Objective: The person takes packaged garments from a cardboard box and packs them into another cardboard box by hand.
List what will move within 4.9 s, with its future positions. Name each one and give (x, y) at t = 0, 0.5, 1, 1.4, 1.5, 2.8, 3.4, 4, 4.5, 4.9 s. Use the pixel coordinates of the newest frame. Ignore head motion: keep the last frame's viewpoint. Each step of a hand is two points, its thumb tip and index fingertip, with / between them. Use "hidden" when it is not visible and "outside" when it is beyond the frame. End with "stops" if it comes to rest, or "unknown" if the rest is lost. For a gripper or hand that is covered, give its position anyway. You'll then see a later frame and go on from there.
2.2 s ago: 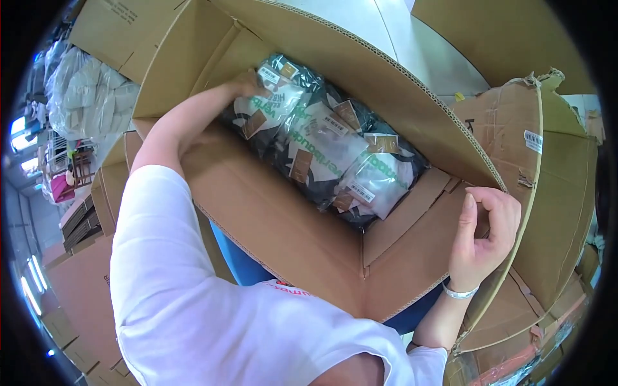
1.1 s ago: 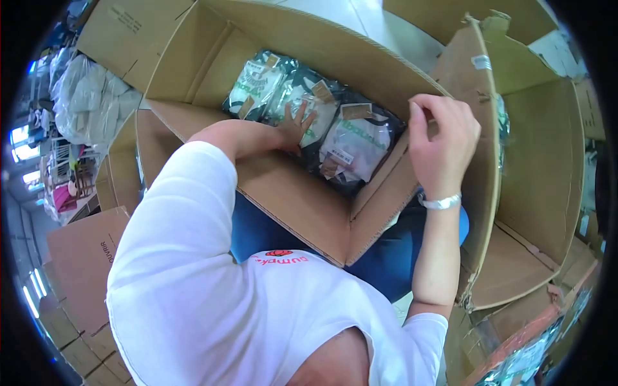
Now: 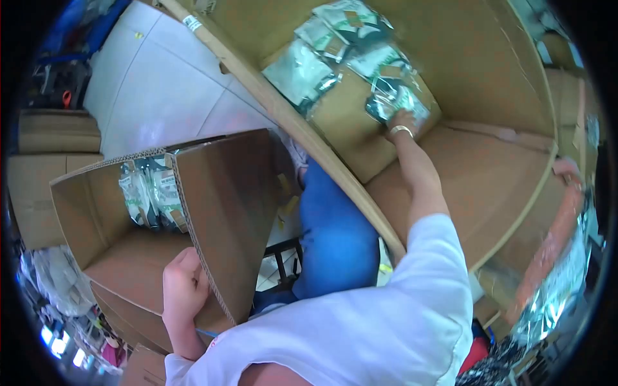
bagged green and white garments: (396, 101) (373, 73) (307, 67) outside outside (211, 357) (88, 270) (156, 199) (159, 197) (145, 202)
left hand: (202, 268)/(205, 252) (210, 271)/(214, 257) (215, 273)/(216, 257) (183, 286)/(174, 261) (161, 296)/(155, 265) (163, 349)/(171, 330) (60, 285)/(50, 252) (143, 200)/(146, 193) (167, 212)/(145, 184) (170, 206)/(170, 190)
right hand: (393, 130)/(405, 111) (393, 90)/(388, 91) (314, 80)/(321, 82) (381, 52)/(370, 23) (437, 168)/(405, 54) (191, 357)/(192, 345) (153, 294)/(142, 290) (147, 255)/(142, 250) (157, 275)/(146, 275) (201, 325)/(206, 325)

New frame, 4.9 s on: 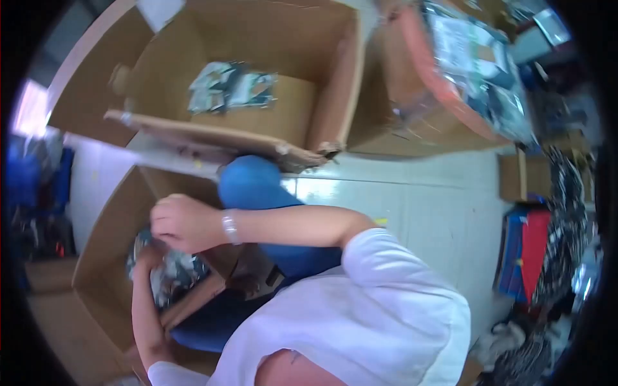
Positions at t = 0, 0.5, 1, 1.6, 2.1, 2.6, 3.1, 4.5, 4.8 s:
bagged green and white garments: (212, 87) (212, 87) (206, 93) (170, 64) (192, 298) (158, 274) (144, 289) (123, 273) (181, 245)
left hand: (166, 256)/(163, 247) (196, 260)/(193, 252) (173, 251)/(175, 247) (166, 257)/(159, 248) (165, 285)/(163, 268) (137, 272)/(136, 265) (141, 249)/(144, 244) (95, 289)/(99, 276) (159, 253)/(167, 248)
right hand: (168, 238)/(172, 238) (244, 80)/(239, 71) (216, 98)/(211, 95) (198, 63)/(194, 56) (256, 267)/(234, 262) (158, 222)/(148, 233) outside (146, 175)/(138, 173) (151, 171)/(145, 171)

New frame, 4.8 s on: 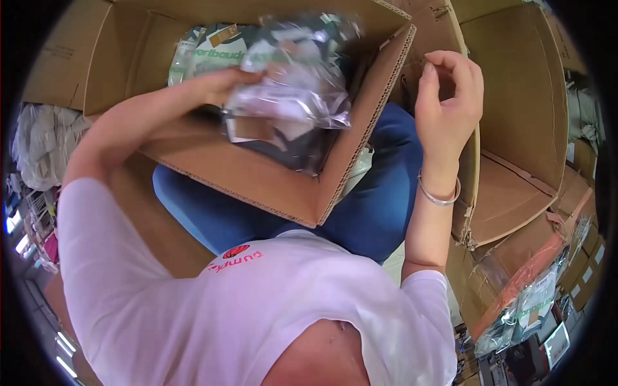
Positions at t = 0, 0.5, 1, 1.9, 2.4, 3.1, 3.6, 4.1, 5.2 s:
bagged green and white garments: (290, 96) (310, 83) (306, 88) (297, 98) (297, 98) (297, 98) (297, 98) (297, 98) hidden
bagged green and white garments: (463, 69) (463, 69) (459, 60) (553, 112) (294, 243) (232, 269) (192, 220) (190, 75) (244, 65)
left hand: (262, 74)/(270, 77) (313, 109)/(331, 73) (318, 120)/(331, 101) (348, 55)/(345, 51) (250, 211)/(245, 169) (186, 201)/(205, 188) (171, 234)/(163, 196) (146, 62)/(169, 61) (258, 131)/(285, 91)
right hand: (434, 68)/(433, 59) (515, 117)/(515, 108) (449, 88)/(450, 77) (549, 129)/(551, 110) (355, 276)/(322, 276) (279, 337)/(257, 346) (234, 267)/(213, 274) (371, 80)/(386, 53) (373, 118)/(394, 81)

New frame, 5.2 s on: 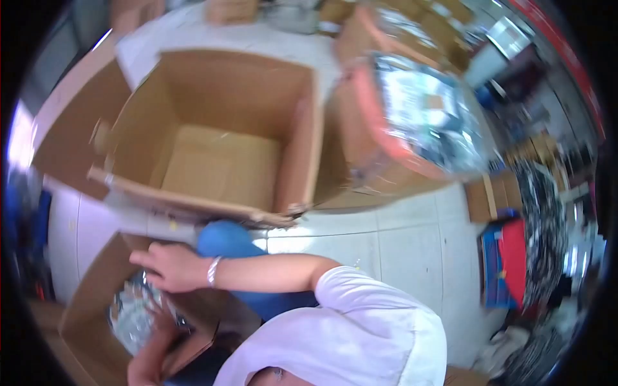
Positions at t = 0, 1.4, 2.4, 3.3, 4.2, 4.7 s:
plain open cardboard box: (140, 309) (140, 309) (140, 309) (131, 301) stops
large worn KN95 cardboard box: (217, 145) (213, 147) (292, 39) stops
cardboard box with orange-taped rim: (396, 135) (396, 135) (396, 135) (401, 162) (394, 155) (391, 157)
bagged green and white garments: (140, 311) (143, 325) stops
left hand: (187, 330)/(167, 298) (195, 175)/(193, 183) (208, 314)/(182, 290) (181, 258)/(173, 261) (188, 269)/(171, 268) (189, 271)/(172, 266)
right hand: (154, 280)/(137, 261) (300, 210)/(305, 193) (258, 92)/(256, 86) (461, 131)/(475, 122) (400, 160)/(411, 154) (381, 179)/(390, 179)

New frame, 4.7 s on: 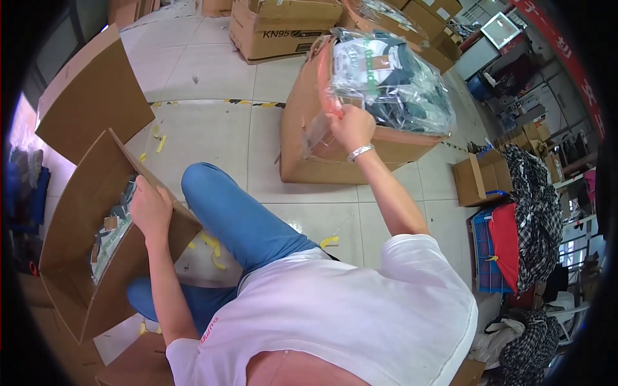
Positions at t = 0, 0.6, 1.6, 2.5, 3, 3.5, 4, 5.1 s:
plain open cardboard box: (111, 232) (111, 233) (115, 245) stops
cardboard box with orange-taped rim: (357, 116) (348, 144) (353, 134) stops
bagged green and white garments: (369, 66) (369, 66) (306, 108) (238, 221) (220, 197) (92, 212) (147, 217) (127, 222)
left hand: (157, 188)/(144, 182) (156, 191)/(142, 184) (270, 99)/(299, 104) (199, 222)/(214, 215) (210, 236)/(204, 217) (63, 219)/(68, 217) (138, 224)/(144, 240) (140, 191)/(138, 185)
right hand: (329, 115)/(340, 118) (269, 105)/(273, 102) (320, 182)/(322, 176) (344, 141)/(341, 127) (231, 204)/(231, 196) (173, 168)/(177, 168) (176, 169)/(179, 168) (267, 164)/(263, 158)

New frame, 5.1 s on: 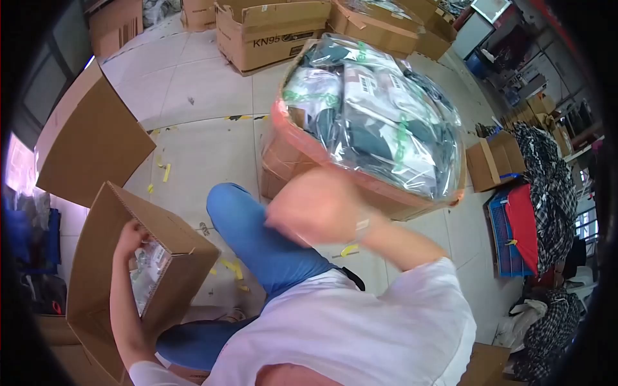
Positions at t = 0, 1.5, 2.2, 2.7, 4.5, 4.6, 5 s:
bagged green and white garments: (377, 101) (223, 264) (226, 268) (138, 283) (143, 296) (142, 293) (152, 274)
left hand: (152, 233)/(149, 225) (197, 272)/(199, 257) (188, 269)/(205, 252) (151, 313)/(138, 291) (142, 314)/(139, 306) (124, 298)/(125, 292) (137, 261)/(135, 251)
right hand: (284, 216)/(278, 213) (263, 275)/(253, 243) (251, 252)/(248, 262) (240, 205)/(234, 192) (220, 230)/(212, 206) (231, 229)/(226, 208) (377, 80)/(373, 66)

